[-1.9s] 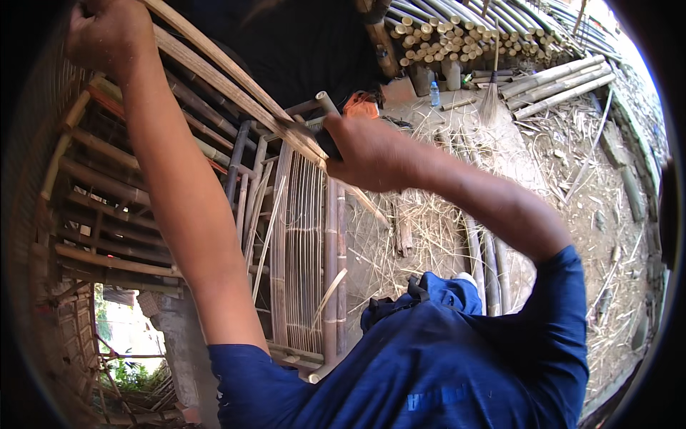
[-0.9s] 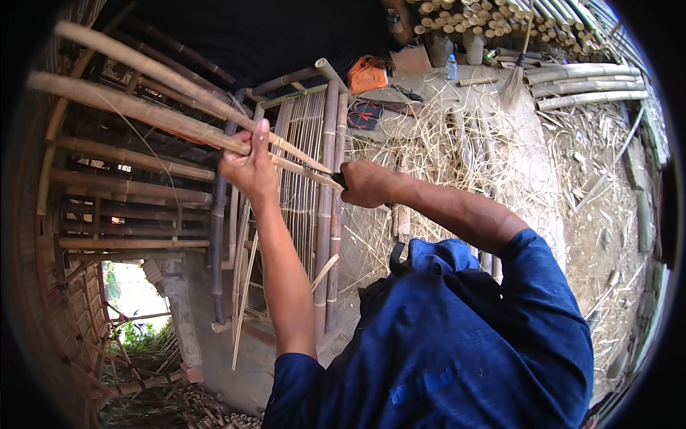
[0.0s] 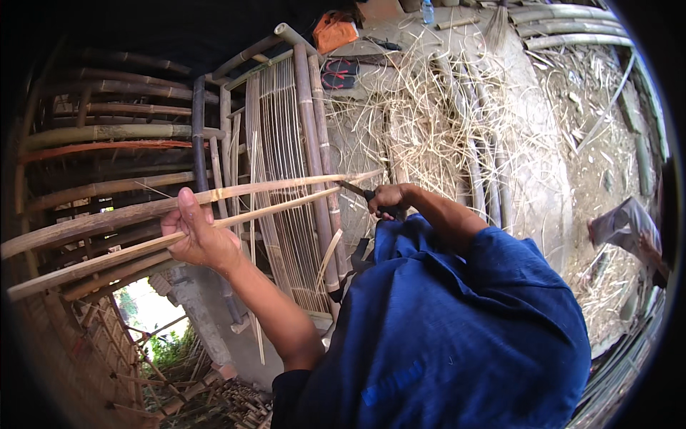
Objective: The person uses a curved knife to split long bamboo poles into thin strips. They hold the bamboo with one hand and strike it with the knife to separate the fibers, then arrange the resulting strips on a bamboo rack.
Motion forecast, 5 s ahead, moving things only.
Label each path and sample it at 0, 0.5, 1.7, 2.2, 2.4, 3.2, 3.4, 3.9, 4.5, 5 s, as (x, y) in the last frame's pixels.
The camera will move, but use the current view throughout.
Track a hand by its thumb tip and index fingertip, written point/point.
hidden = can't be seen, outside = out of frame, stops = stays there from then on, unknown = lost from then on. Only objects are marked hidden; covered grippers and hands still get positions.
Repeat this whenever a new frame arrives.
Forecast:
curved knife with black handle: (364, 194) (381, 189) (410, 171) (404, 178) (392, 175) (406, 194) (410, 199) (417, 211) (271, 194) (236, 207)
long split bamboo strip: (209, 196) (228, 203) (282, 88) (200, 218) (197, 255) (256, 362) (263, 351) (279, 265) (282, 259) (232, 231)
long split bamboo strip: (220, 224) (220, 206) (305, 135) (239, 273) (221, 317) (260, 391) (263, 383) (262, 294) (278, 286) (187, 286)
left hand: (189, 195)/(187, 210) (263, 239)/(223, 223) (276, 58)/(267, 90) (151, 197)/(161, 231) (144, 257)/(158, 282) (210, 416)/(209, 411) (237, 393)/(235, 389) (257, 342)/(263, 341) (267, 318)/(274, 316) (236, 268)/(237, 264)
right hand: (370, 213)/(374, 216) (394, 201)/(394, 202) (420, 187)/(427, 185) (418, 189)/(421, 187) (410, 179)/(411, 174) (460, 202)/(462, 195) (477, 234)/(482, 229) (418, 222)/(428, 218) (269, 207)/(277, 213) (224, 203)/(232, 206)

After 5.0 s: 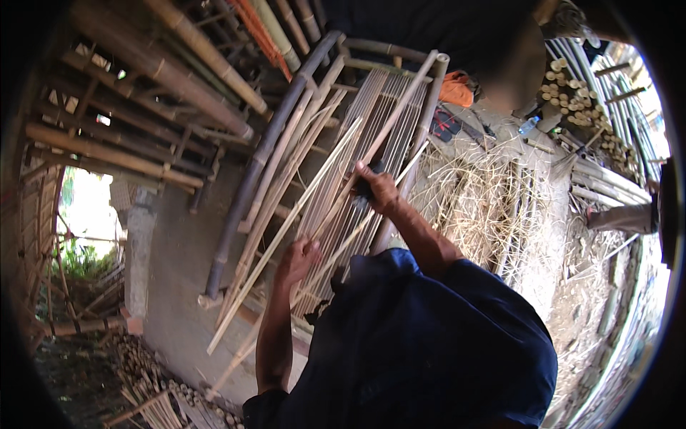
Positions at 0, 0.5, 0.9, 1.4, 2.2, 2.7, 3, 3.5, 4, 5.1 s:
curved knife with black handle: (369, 178) (337, 175) (303, 166) (305, 174) (369, 29) (351, 129) (288, 194) (322, 123) (282, 177) (471, 36)
long split bamboo strip: (341, 198) (305, 197) (298, 182) (309, 182) (325, 157) (303, 177) (293, 169) (301, 186) (279, 183) (302, 146)
left hand: (314, 243)/(309, 238) (312, 217)/(311, 204) (313, 196)/(309, 185) (318, 216)/(313, 193) (303, 308)/(297, 285) (315, 215)/(296, 192) (313, 183)/(295, 164) (307, 231)/(294, 194) (290, 230)/(282, 189) (252, 289)/(258, 301)
right hand: (362, 165)/(359, 174) (353, 194)/(359, 183) (318, 179)/(334, 174) (324, 180)/(341, 165) (378, 39)/(398, 52) (345, 122)/(356, 126) (311, 193)/(327, 180) (324, 141)/(347, 153) (301, 178)/(320, 164) (469, 43)/(464, 66)

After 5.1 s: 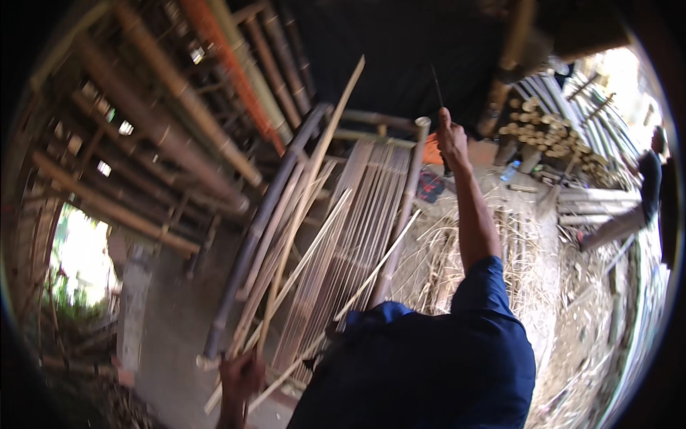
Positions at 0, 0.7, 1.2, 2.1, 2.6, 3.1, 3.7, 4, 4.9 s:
curved knife with black handle: (441, 102) (326, 190) (394, 113) (312, 215) (447, 98) (300, 226) (360, 175) (325, 269) (338, 227)
long split bamboo strip: (294, 225) (299, 251) (311, 237) (300, 251) (280, 194) (176, 206) (317, 237) (312, 244) (319, 248)
left hand: (254, 354)/(260, 365) (315, 271)/(302, 244) (276, 370)/(266, 336) (304, 305)/(302, 292) (219, 380)/(220, 366) (221, 201)/(224, 187) (294, 326)/(298, 333) (308, 290)/(311, 304) (305, 314)/(306, 327)
right hand: (438, 111)/(437, 132) (332, 206)/(347, 210) (405, 126)/(417, 134) (329, 221)/(350, 210) (446, 109)/(444, 132) (292, 243)/(286, 249) (349, 167)/(359, 185) (336, 263)/(351, 257) (341, 249)/(356, 240)

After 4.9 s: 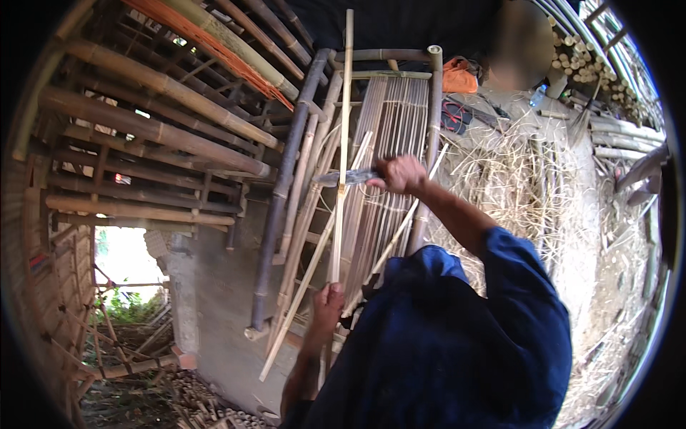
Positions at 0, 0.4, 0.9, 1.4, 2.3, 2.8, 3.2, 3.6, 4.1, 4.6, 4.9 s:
curved knife with black handle: (359, 176) (345, 174) (413, 64) (366, 143) (351, 180) (349, 163) (385, 91) (341, 129) (320, 203) (326, 166) (329, 188)
long split bamboo strip: (340, 204) (329, 207) (330, 201) (342, 184) (343, 205) (339, 206) (366, 169) (344, 180) (317, 185) (322, 210) (325, 214)
left hand: (335, 277)/(337, 290) (332, 296)/(336, 311) (336, 345)/(342, 354) (328, 317)/(334, 320) (361, 225)/(354, 218) (353, 258)/(345, 242) (350, 328)/(348, 309) (337, 224)/(345, 205) (323, 216)/(327, 211) (332, 256)/(330, 242) (335, 269)/(335, 256)
right hand: (365, 200)/(381, 187) (355, 180)/(371, 164) (411, 77)/(421, 91) (356, 152)/(357, 167) (366, 190)/(384, 185) (359, 170)/(379, 169) (390, 87)/(391, 117) (334, 149)/(344, 165) (335, 204)/(355, 188) (340, 184)/(367, 178) (346, 204)/(363, 183)

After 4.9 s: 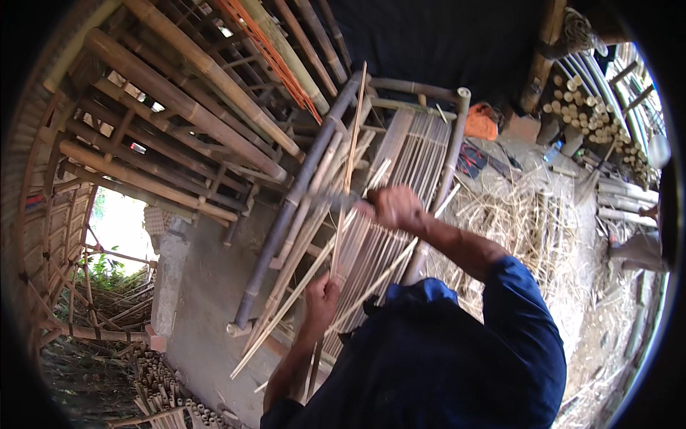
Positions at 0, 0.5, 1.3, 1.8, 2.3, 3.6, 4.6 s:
curved knife with black handle: (348, 202) (397, 134) (374, 221) (372, 152) (350, 244) (368, 161) (375, 167)
long split bamboo strip: (340, 225) (356, 225) (363, 225) (350, 214) (352, 222) (363, 181) (357, 216)
left hand: (338, 279)/(340, 266) (324, 321)/(327, 309) (353, 253)/(363, 259) (334, 295)/(340, 293) (363, 247)/(359, 238) (355, 211)/(359, 198) (347, 275)/(342, 255)
right hand: (362, 220)/(380, 204) (400, 141)/(424, 155) (362, 236)/(364, 244) (376, 165)/(390, 185) (363, 252)/(379, 240) (379, 182)/(395, 183) (387, 178)/(401, 179)

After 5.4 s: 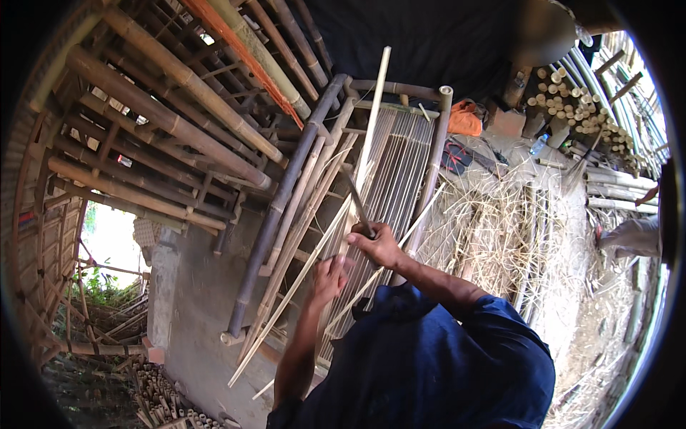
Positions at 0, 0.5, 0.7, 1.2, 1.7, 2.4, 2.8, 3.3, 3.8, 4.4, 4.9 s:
curved knife with black handle: (359, 209) (371, 113) (367, 94) (340, 240) (387, 111) (372, 195) (406, 144) (464, 89) (386, 199) (384, 159) (393, 135)
long split bamboo strip: (355, 204) (345, 199) (347, 204) (342, 217) (336, 224) (357, 199) (347, 217) (364, 225) (338, 224) (353, 213) (355, 211)
left hand: (339, 259)/(349, 264) (323, 308)/(329, 308) (329, 294)/(339, 295) (352, 246)/(347, 236) (323, 339)/(317, 316) (341, 246)/(347, 256) (315, 291)/(315, 297) (278, 359)/(281, 362) (332, 290)/(333, 287) (336, 292)/(339, 284) (317, 329)/(319, 317)
right hand: (351, 232)/(355, 233) (357, 122)/(356, 128) (362, 107)/(373, 127) (352, 246)/(368, 236) (392, 120)/(414, 133) (383, 202)/(400, 197) (395, 153)/(413, 161) (463, 94)/(477, 108) (395, 205)/(409, 215) (388, 171)/(405, 179) (408, 148)/(422, 148)

